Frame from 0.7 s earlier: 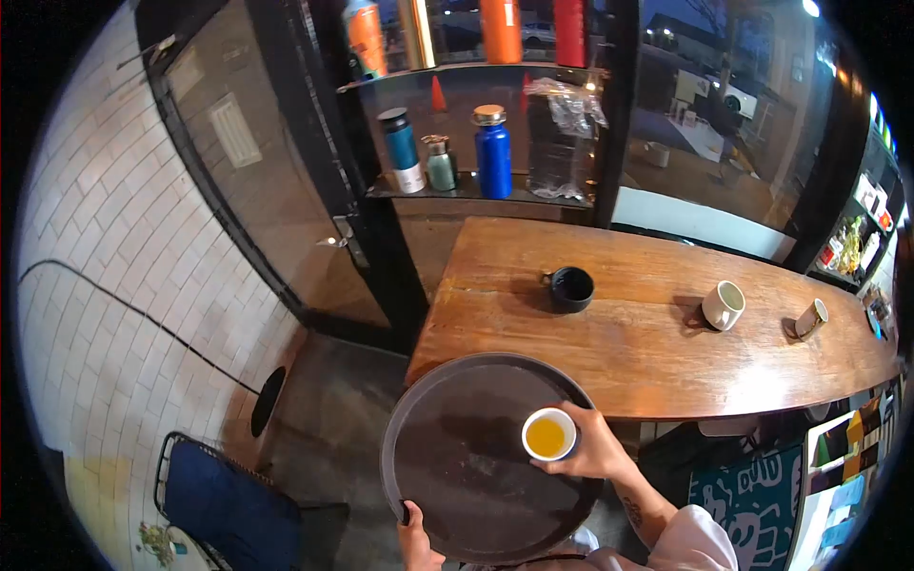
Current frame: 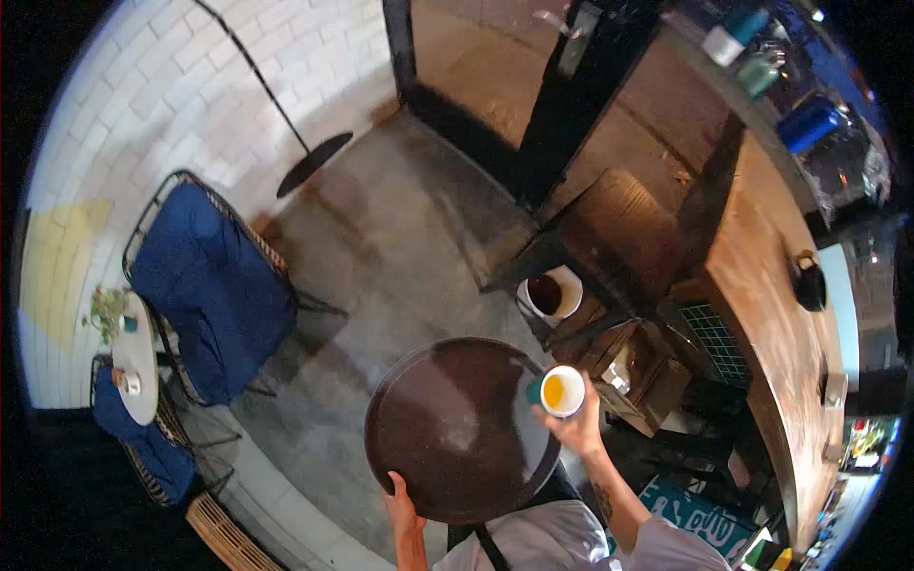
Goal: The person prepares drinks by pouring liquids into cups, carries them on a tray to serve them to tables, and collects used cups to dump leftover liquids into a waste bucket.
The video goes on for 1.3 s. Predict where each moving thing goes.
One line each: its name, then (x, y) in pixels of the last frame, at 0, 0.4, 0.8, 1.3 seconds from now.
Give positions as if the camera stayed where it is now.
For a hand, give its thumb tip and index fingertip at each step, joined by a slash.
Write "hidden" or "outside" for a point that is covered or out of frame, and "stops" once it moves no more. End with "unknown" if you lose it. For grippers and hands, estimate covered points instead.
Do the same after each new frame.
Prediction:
round dark brown serving tray: (461, 430) (473, 428) (503, 432) (502, 424)
teal paper cup with white interior: (557, 391) (549, 316) (564, 301) (572, 287)
left hand: (390, 470)/(395, 460) (423, 463)/(429, 462) (453, 467)/(456, 477) (460, 464)/(466, 470)
right hand: (536, 410)/(556, 376) (534, 320)/(551, 310) (549, 309)/(564, 295) (564, 296)/(579, 281)

